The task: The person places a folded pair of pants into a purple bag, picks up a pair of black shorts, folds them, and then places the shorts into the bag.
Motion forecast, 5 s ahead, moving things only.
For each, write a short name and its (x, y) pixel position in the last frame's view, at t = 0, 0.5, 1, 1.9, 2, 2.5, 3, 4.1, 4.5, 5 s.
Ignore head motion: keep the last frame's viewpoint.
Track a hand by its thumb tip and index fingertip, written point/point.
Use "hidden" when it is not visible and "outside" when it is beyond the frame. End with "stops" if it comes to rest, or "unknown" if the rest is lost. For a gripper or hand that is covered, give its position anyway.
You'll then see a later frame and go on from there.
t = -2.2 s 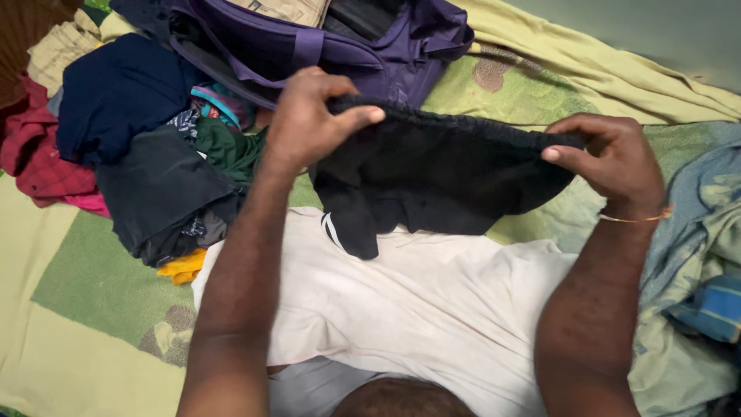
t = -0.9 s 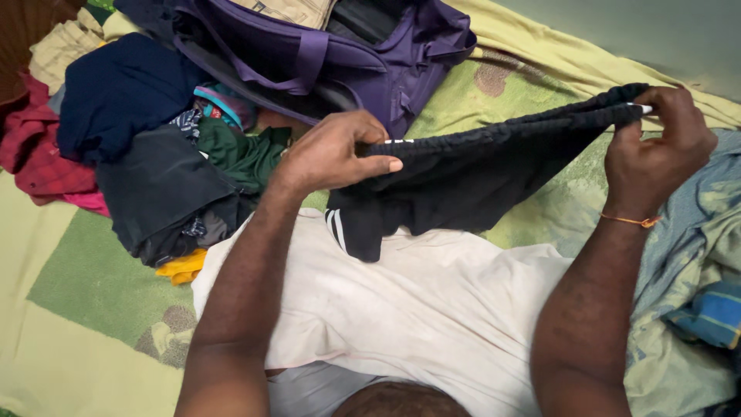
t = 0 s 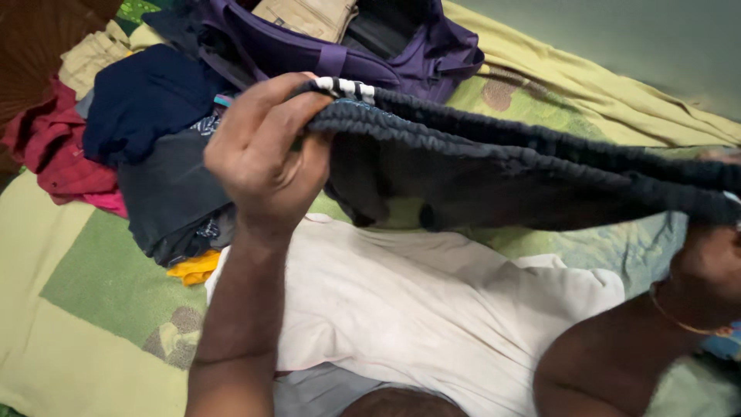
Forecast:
black shorts with white stripes: (498, 174) (488, 186) (465, 185) (462, 194) (462, 194) (477, 203) (527, 125) (576, 213) (544, 147) (521, 107)
left hand: (321, 108)/(319, 93) (369, 121)/(363, 105) (444, 147)/(437, 127) (467, 194)/(445, 165) (467, 203)/(452, 171) (469, 178)/(462, 151) (457, 163)/(447, 150) (461, 263)/(478, 235) (418, 174)/(424, 135) (426, 154)/(453, 121)
right hand: (666, 217)/(677, 209) (645, 156)/(677, 142) (499, 161)/(524, 137) (466, 185)/(471, 145) (472, 190)/(476, 138) (485, 164)/(499, 140) (515, 65)/(548, 5) (574, 138)/(553, 90) (610, 116)/(579, 91) (674, 120)/(654, 111)

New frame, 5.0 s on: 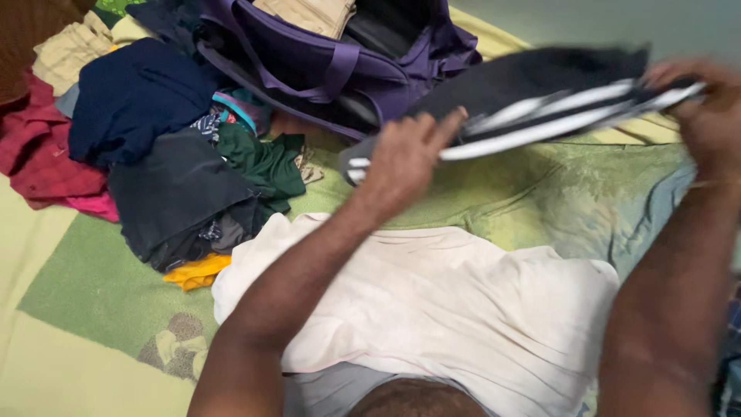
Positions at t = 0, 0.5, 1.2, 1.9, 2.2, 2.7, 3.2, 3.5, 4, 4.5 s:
black shorts with white stripes: (521, 102) (486, 177) (496, 174) (534, 168) (539, 166) (566, 156) (516, 150) (478, 157) (483, 164) (479, 169)
left hand: (430, 148)/(457, 115) (435, 212)/(441, 188) (426, 164)/(428, 135) (449, 207)/(459, 165) (456, 213)/(475, 188) (447, 201)/(444, 182) (503, 172)/(507, 101) (469, 153)/(464, 98) (468, 154)/(472, 102) (461, 151)/(472, 110)
right hand: (661, 115)/(644, 105) (580, 194)/(568, 179) (590, 157)/(604, 151) (629, 172)/(655, 164) (621, 172)/(645, 154) (695, 136)/(692, 123) (536, 154)/(549, 85) (490, 163)/(493, 95) (490, 158)/(488, 108) (486, 161)/(482, 125)

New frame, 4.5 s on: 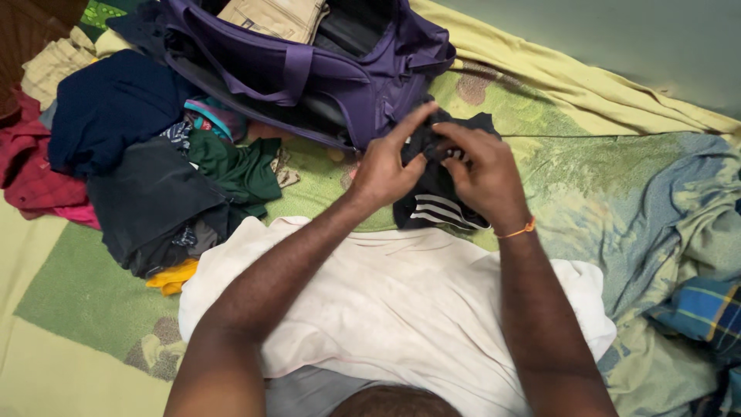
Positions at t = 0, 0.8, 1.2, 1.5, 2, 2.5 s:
black shorts with white stripes: (440, 171) (436, 168) (447, 151) (443, 153) (434, 160) (442, 175)
left hand: (422, 154)/(430, 111) (418, 144)/(420, 124) (414, 138)/(404, 92) (421, 138)/(410, 93) (423, 152)/(432, 118) (435, 166)/(441, 115)
right hand: (447, 163)/(438, 127) (445, 155)/(452, 136) (505, 122)/(514, 113) (476, 127)/(489, 107) (447, 140)/(463, 124) (448, 155)/(449, 137)

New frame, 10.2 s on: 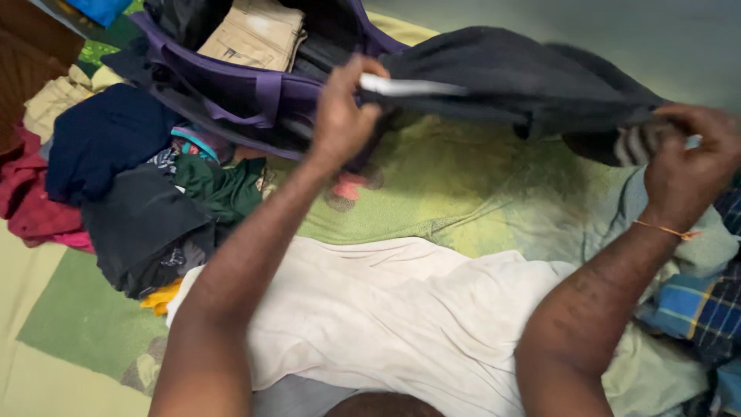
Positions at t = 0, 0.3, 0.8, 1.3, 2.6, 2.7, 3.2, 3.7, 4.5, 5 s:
black shorts with white stripes: (509, 90) (482, 140) (479, 144) (474, 171) stops
left hand: (373, 111)/(380, 90) (388, 187)/(394, 180) (396, 187)/(397, 179) (396, 220)/(395, 214) (429, 223)/(425, 169) (430, 223)/(426, 168) (427, 225)/(424, 164) stops
right hand: (662, 144)/(655, 128) (579, 170)/(576, 165) (553, 163)/(582, 157) (584, 172)/(587, 161) (546, 139)/(561, 139) (559, 130)/(570, 132) (573, 122)/(587, 122) (562, 130)/(577, 115) (546, 132)/(551, 129) (540, 128)/(557, 107)

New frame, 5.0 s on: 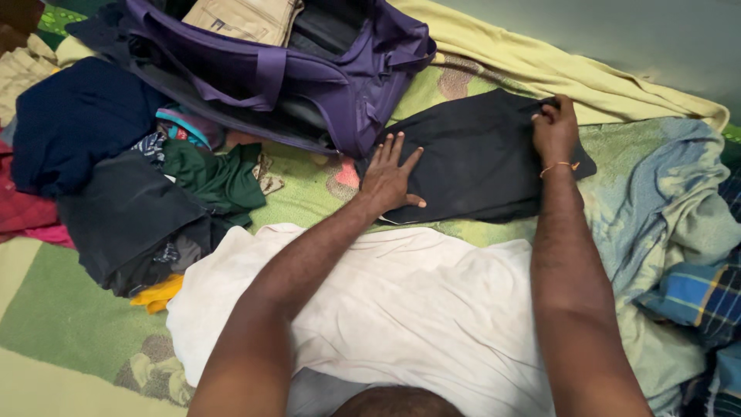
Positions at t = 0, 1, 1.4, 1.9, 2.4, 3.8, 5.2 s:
black shorts with white stripes: (472, 158) (472, 167) (468, 167) (473, 162) (475, 161) (438, 155) (439, 163)
left hand: (424, 209)/(420, 146) (366, 187)/(357, 183) (370, 171)/(364, 173) (387, 171)/(374, 123) (382, 172)/(373, 129) (380, 174)/(375, 132) (382, 179)/(374, 133)
right hand: (537, 114)/(555, 93) (372, 232)/(366, 186) (393, 202)/(387, 182) (501, 163)/(511, 144) (559, 161)/(578, 165) (448, 188)/(441, 165) (477, 151)/(498, 132)

